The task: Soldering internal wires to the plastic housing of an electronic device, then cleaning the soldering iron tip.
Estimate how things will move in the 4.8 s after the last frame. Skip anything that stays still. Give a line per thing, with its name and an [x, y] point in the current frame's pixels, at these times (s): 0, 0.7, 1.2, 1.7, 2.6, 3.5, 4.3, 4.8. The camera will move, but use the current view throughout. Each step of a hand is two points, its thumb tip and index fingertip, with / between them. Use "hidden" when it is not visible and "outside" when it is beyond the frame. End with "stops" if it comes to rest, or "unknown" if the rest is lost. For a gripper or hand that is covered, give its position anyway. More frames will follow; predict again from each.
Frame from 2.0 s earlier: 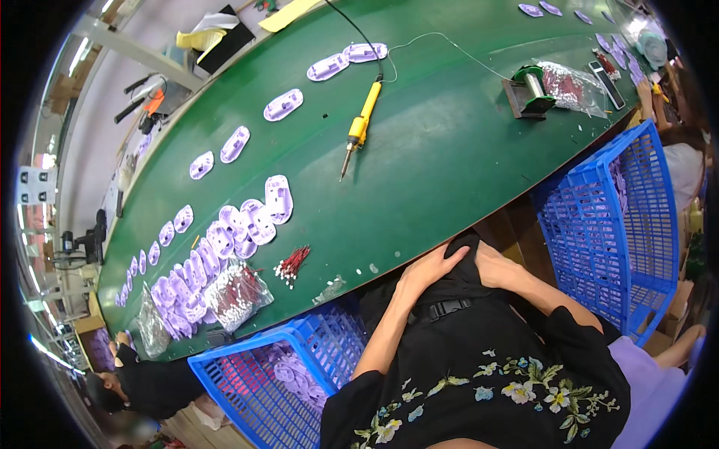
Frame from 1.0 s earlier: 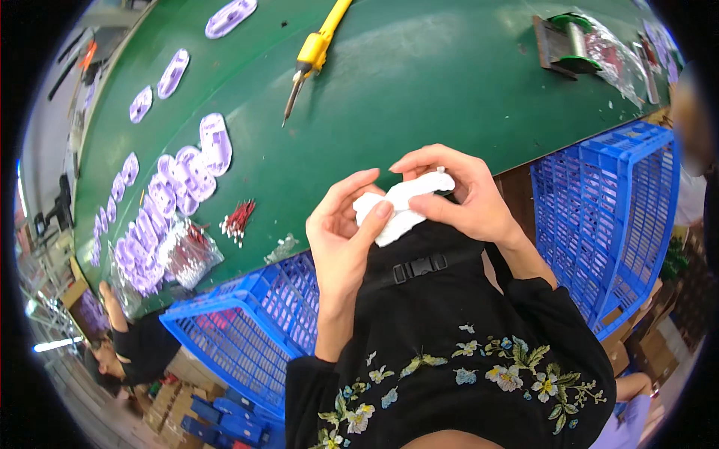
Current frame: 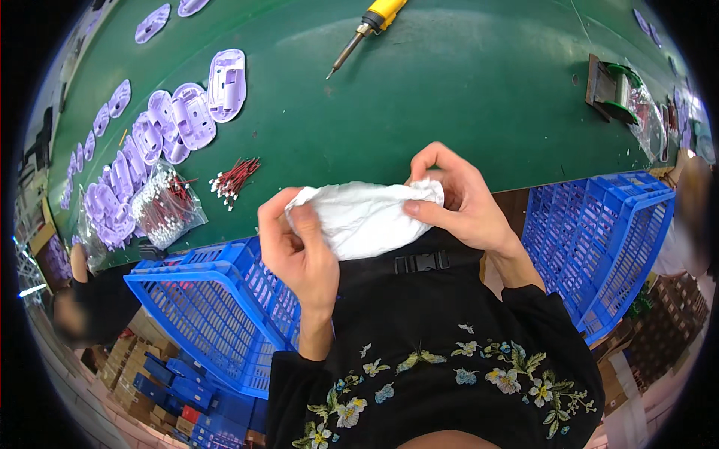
white tissue: [364, 218] [374, 242] [355, 240] [351, 226] [356, 219] [364, 248] [350, 246] [351, 225]
left hand: [299, 199]/[299, 190] [310, 248]/[320, 249] [289, 262]/[306, 265] [228, 238]/[256, 178] [319, 223]/[298, 229] [344, 243]/[352, 222] [311, 251]/[322, 260] [352, 234]/[349, 209]
right hand: [405, 214]/[404, 181] [448, 241]/[428, 243] [471, 242]/[440, 235] [387, 217]/[396, 210] [403, 198]/[403, 184] [389, 221]/[375, 231] [360, 220]/[346, 200] [372, 218]/[361, 177]

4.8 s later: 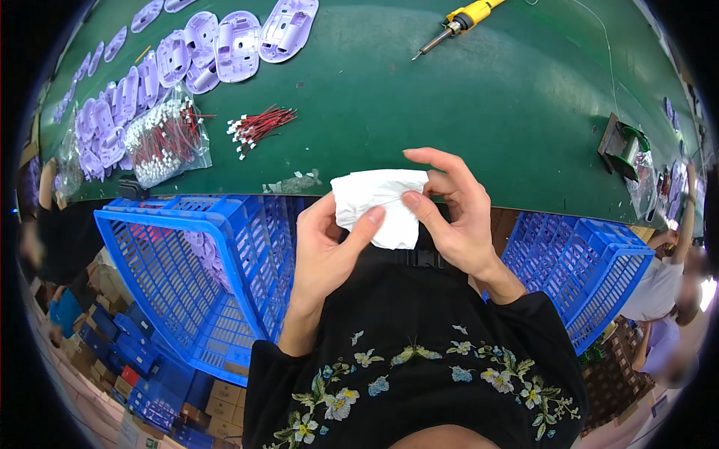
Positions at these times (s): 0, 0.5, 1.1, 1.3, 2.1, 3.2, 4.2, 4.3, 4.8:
white tissue: [380, 202] [408, 216] [385, 195] [382, 198] [309, 171] [249, 51] [266, 77] [268, 78] [271, 80]
yellow soldering iron: [470, 16] [470, 16] [470, 16] [463, 23] [385, 40] [337, 73] [325, 87] [325, 86] [334, 95]
left hand: [380, 212]/[378, 187] [372, 219]/[394, 224] [387, 199]/[388, 171] [384, 201]/[384, 181] [307, 171]/[292, 162] [204, 60]/[216, 51] [228, 108]/[243, 61] [224, 107]/[243, 60] [225, 133]/[243, 76]
right hand: [404, 200]/[404, 157] [438, 206]/[428, 207] [488, 121]/[469, 72] [518, 19]/outside [455, 98]/[448, 73] [438, 107]/[433, 80] [447, 123]/[447, 92] [449, 122]/[450, 91] [464, 129]/[466, 94]

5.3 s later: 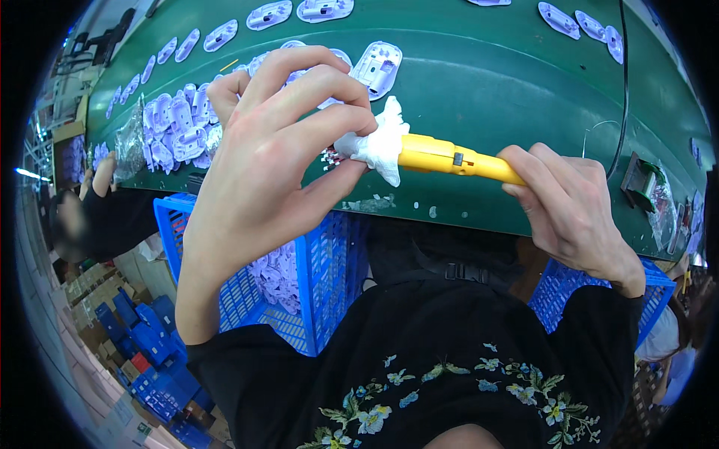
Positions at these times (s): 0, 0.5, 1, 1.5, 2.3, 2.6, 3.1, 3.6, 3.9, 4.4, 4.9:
white tissue: [380, 144] [369, 148] [374, 140] [367, 154] [385, 124] [376, 138] [345, 118] [372, 139] [373, 151] [374, 159] [400, 138]
yellow soldering iron: [426, 154] [416, 165] [421, 154] [410, 165] [421, 141] [413, 146] [411, 144] [421, 149] [420, 158] [416, 167] [475, 164]
left hand: [330, 162]/[353, 132] [315, 172]/[339, 138] [308, 159]/[346, 121] [306, 168]/[343, 138] [346, 143]/[365, 116] [337, 155]/[359, 130] [308, 142]/[337, 105] [336, 159]/[355, 137] [342, 166]/[356, 145] [332, 173]/[357, 151] [342, 201]/[356, 108]
right hand: [509, 189]/[509, 159] [513, 199]/[511, 165] [511, 192]/[508, 156] [507, 193]/[505, 160] [502, 180]/[503, 153] [503, 168]/[507, 147] [501, 175]/[506, 151] [502, 180]/[506, 155] [501, 180]/[500, 152] [504, 186]/[506, 159] [518, 196]/[513, 168]

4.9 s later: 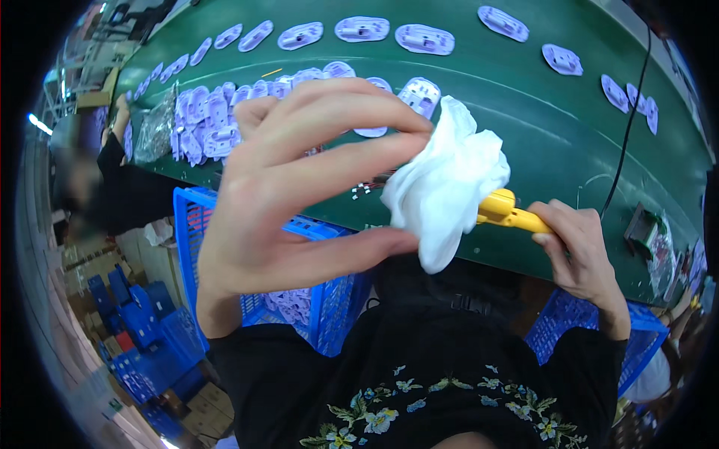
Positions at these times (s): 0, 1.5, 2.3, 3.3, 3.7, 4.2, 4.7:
white tissue: [446, 182] [319, 45] [441, 200] [429, 192] [442, 213] [257, 183] [374, 170]
yellow soldering iron: [497, 207] [476, 201] [438, 108] [447, 103] [439, 130] [436, 176] [416, 186]
left hand: [384, 229]/[414, 150] [270, 73]/[307, 37] [432, 243]/[443, 177] [414, 203]/[400, 197] [430, 210]/[432, 182] [268, 204]/[241, 198] [369, 175]/[372, 156]
right hand: [531, 239]/[530, 213] [539, 236]/[530, 200] [449, 227]/[459, 150] [444, 201]/[458, 157] [455, 209]/[463, 177] [464, 200]/[476, 184] [455, 207]/[473, 192]

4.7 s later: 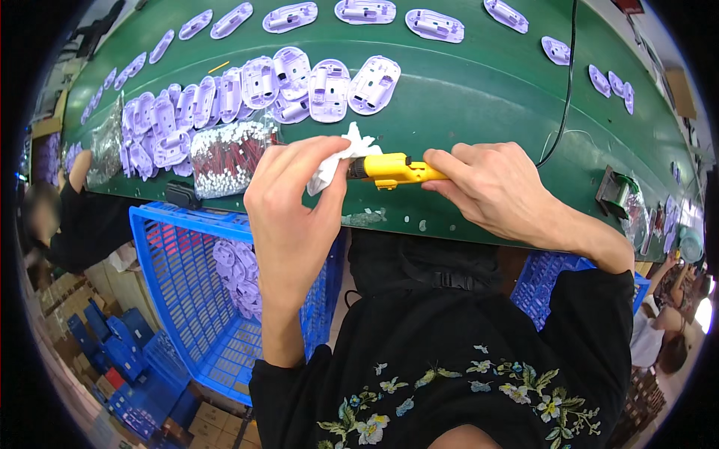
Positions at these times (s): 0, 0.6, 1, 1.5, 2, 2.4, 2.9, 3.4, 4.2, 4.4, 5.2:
white tissue: [342, 157] [348, 178] [365, 188] [362, 209] [369, 203] [368, 209] [372, 211] [366, 195] [366, 220] [369, 222] [366, 227]
yellow soldering iron: [386, 169] [389, 174] [401, 186] [392, 205] [399, 198] [397, 206] [403, 209] [399, 201] [406, 219] [406, 220] [402, 229]
left hand: [337, 163]/[339, 142] [327, 188]/[342, 148] [341, 208]/[352, 174] [337, 226]/[352, 198] [337, 222]/[355, 193] [338, 230]/[357, 200] [336, 233]/[356, 209] [339, 218]/[356, 194] [325, 243]/[349, 211] [328, 243]/[351, 213] [325, 247]/[350, 218]
right hand: [430, 187]/[446, 169] [432, 189]/[447, 168] [448, 197]/[452, 171] [459, 205]/[456, 179] [460, 200]/[458, 175] [447, 208]/[461, 183] [447, 216]/[465, 187] [449, 216]/[463, 194] [457, 224]/[462, 185] [456, 228]/[461, 189] [459, 243]/[460, 209]

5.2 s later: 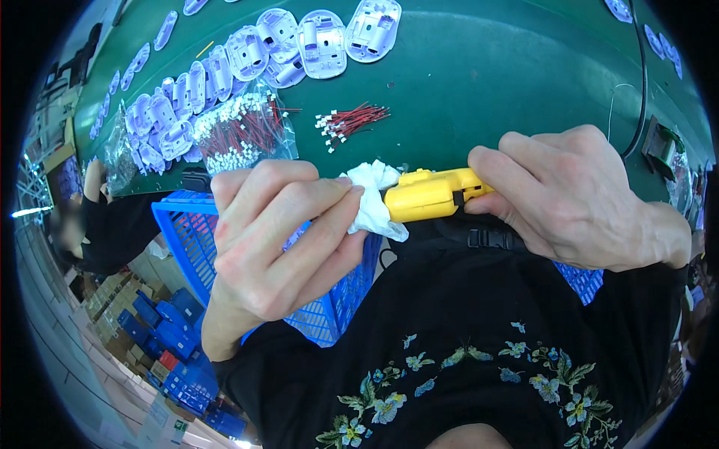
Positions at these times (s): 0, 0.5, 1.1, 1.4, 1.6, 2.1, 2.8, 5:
white tissue: [373, 200] [364, 168] [199, 226] [265, 208] [287, 204] [320, 249] [346, 242] [352, 123]
yellow soldering iron: [420, 195] [415, 168] [473, 103] [477, 94] [498, 95] [512, 92] [528, 70] [436, 126]
left hand: [330, 227]/[349, 194] [318, 194]/[330, 156] [206, 240]/[189, 224] [264, 222]/[257, 182] [264, 234]/[278, 176] [280, 277]/[311, 215] [336, 287]/[352, 198] [333, 142]/[353, 104]
right hand: [490, 210]/[489, 168] [489, 193]/[492, 157] [504, 126]/[519, 119] [506, 116]/[520, 113] [520, 120]/[531, 113] [527, 118]/[549, 114] [541, 99]/[558, 99] [492, 144]/[514, 117]

